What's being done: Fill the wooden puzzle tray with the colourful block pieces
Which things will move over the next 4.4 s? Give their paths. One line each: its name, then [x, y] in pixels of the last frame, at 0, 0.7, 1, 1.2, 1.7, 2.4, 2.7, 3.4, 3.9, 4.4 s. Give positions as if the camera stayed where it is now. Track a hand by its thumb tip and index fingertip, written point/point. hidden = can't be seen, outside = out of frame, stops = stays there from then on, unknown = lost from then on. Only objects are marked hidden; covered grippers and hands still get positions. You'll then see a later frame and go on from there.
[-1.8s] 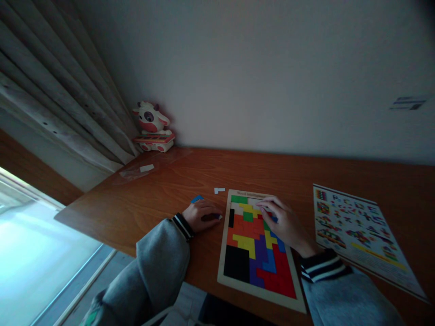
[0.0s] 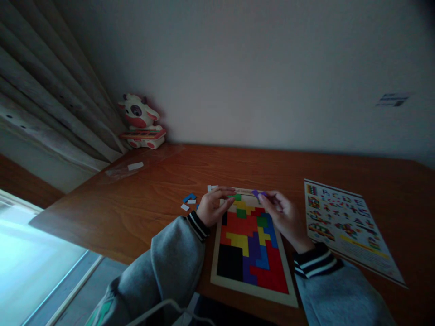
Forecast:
purple puzzle piece: [258, 194] [273, 195] [263, 201] [264, 206] stops
blue puzzle piece: [200, 209] [200, 209] [200, 209] [200, 209] [200, 209] [200, 209] [200, 209] [222, 201] [260, 194] [267, 197]
left hand: [234, 200]/[237, 195] [237, 211]/[242, 209] [236, 211]/[242, 210] [237, 212]/[242, 211] [237, 212]/[242, 211] [241, 222]/[248, 213] [208, 212]/[213, 201] [218, 206]/[221, 198] [245, 204]/[248, 201] [243, 205]/[246, 201]
right hand: [261, 198]/[261, 198] [276, 195]/[272, 189] [268, 200]/[265, 200] [264, 203]/[263, 202] [264, 203]/[264, 200] [266, 200]/[265, 202] [267, 200]/[265, 201] [267, 198]/[263, 196] [265, 197]/[265, 196] [270, 193]/[268, 183]

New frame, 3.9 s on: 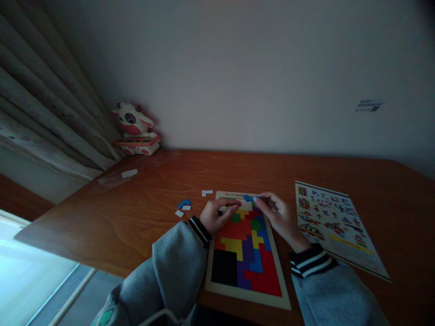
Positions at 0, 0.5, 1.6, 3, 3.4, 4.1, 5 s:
blue puzzle piece: [249, 198] [257, 200] [249, 206] [242, 204] stops
blue puzzle piece: [184, 204] [184, 204] [184, 204] [184, 204] [186, 206] [207, 193] [215, 197]
left hand: [238, 208]/[241, 205] [236, 209]/[239, 205] [239, 219]/[243, 216] [179, 216]/[181, 204] [184, 206]/[187, 200] [209, 197]/[210, 189] [219, 202]/[218, 197]
right hand: [257, 201]/[257, 199] [262, 197]/[260, 186] [251, 213]/[245, 210] [257, 204]/[254, 202] stops

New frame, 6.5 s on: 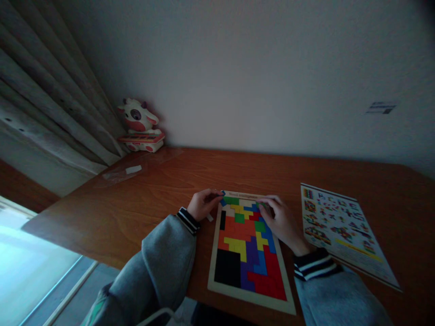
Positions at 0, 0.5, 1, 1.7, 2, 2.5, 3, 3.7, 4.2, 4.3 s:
blue puzzle piece: [222, 194] [222, 197] [233, 193] [249, 195] [247, 202] [247, 206] stops
left hand: [222, 198]/[222, 196] [225, 207]/[224, 195] [238, 198]/[234, 197] [238, 200]/[241, 194] [243, 210]/[248, 203] [244, 213]/[248, 209] stops
right hand: [261, 205]/[257, 202] [261, 205]/[257, 202] [259, 204]/[256, 201] [258, 198]/[253, 195] [251, 201]/[247, 201] [261, 198]/[257, 196] [261, 206]/[252, 203] [258, 207]/[247, 201] [263, 206]/[255, 205] [261, 206]/[255, 203]

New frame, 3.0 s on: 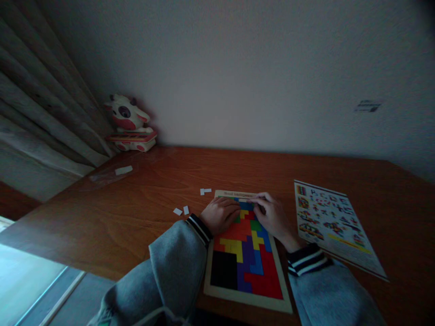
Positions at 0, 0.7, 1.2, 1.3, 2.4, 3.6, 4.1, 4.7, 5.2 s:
blue puzzle piece: [244, 205] [244, 205] [244, 205] [244, 205] [263, 189] [229, 191] [227, 193] [226, 194] [225, 190]
yellow puzzle piece: [234, 209] [234, 209] [234, 209] [234, 209] [234, 209] [234, 209] [234, 209] [233, 207] [240, 196]
left hand: [241, 213]/[243, 211] [239, 212]/[242, 211] [239, 212]/[242, 211] [239, 212]/[242, 209] [235, 212]/[241, 196] [230, 196]/[228, 201] [225, 195]/[223, 201] [225, 198]/[224, 202] [224, 195]/[223, 199]
right hand: [256, 205]/[248, 202] [254, 206]/[243, 200] [259, 205]/[251, 203] [256, 204]/[250, 202] [265, 193]/[266, 182] [248, 205]/[247, 200] [250, 205]/[247, 202] [230, 206]/[237, 205] [240, 196]/[245, 198]

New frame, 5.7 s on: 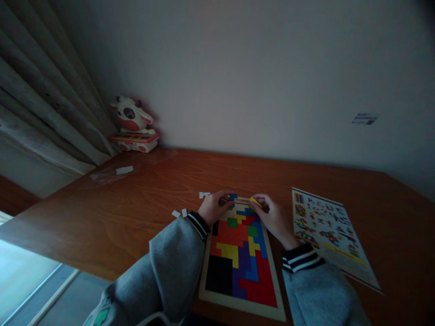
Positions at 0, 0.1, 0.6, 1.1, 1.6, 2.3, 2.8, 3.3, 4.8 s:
blue puzzle piece: [232, 197] [234, 200] [238, 205] [240, 208] [236, 208] stops
yellow puzzle piece: [256, 202] [255, 202] [255, 203] [255, 203] [256, 201] [252, 201] [245, 203] [238, 231] [239, 244]
small white puzzle piece: [184, 213] [184, 213] [184, 213] [184, 213] [184, 213] [184, 213] [185, 214] [215, 201] hidden
left hand: [234, 203]/[235, 195] [235, 206]/[237, 197] [236, 210]/[239, 209] [237, 212]/[238, 211] [227, 205]/[230, 203] [186, 224]/[189, 210] [187, 217]/[192, 210] [218, 206]/[218, 200] [238, 222]/[240, 221]
right hand: [252, 202]/[252, 200] [252, 202]/[252, 200] [252, 202]/[252, 200] [252, 204]/[251, 201] [254, 202]/[252, 200] [252, 202]/[251, 194] [246, 204]/[246, 197] [235, 230]/[232, 227] [249, 204]/[249, 200]

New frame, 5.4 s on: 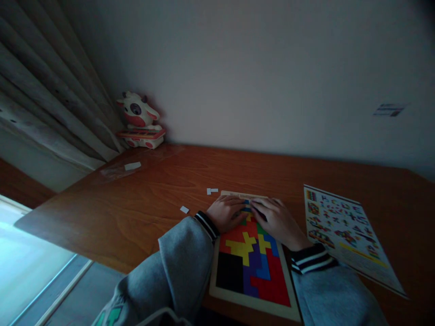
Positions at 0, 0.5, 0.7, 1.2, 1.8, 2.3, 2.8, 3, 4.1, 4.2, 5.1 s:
yellow puzzle piece: [249, 241] [249, 241] [249, 241] [249, 241] [249, 241] [249, 241] [249, 241] [249, 241] [248, 229] [248, 225] [254, 206]
small white puzzle piece: [209, 191] [209, 191] [209, 191] [228, 196] [248, 205] [247, 207] hidden hidden hidden hidden hidden
left hand: [247, 216]/[249, 208] [234, 204]/[240, 199] [213, 195]/[216, 187] [231, 201]/[232, 199] [245, 206]/[243, 201] [246, 215]/[248, 213] [245, 214]/[248, 213] [231, 207]/[234, 205] [209, 216]/[214, 214] [210, 216]/[216, 214] [220, 195]/[219, 196]
right hand: [255, 211]/[247, 206] [254, 207]/[250, 202] [258, 205]/[254, 199] [256, 204]/[253, 199] [254, 210]/[248, 207] [254, 213]/[247, 208] [254, 209]/[249, 206] [251, 221]/[250, 215] [249, 242]/[248, 223] [248, 236]/[247, 219] [255, 206]/[255, 199]

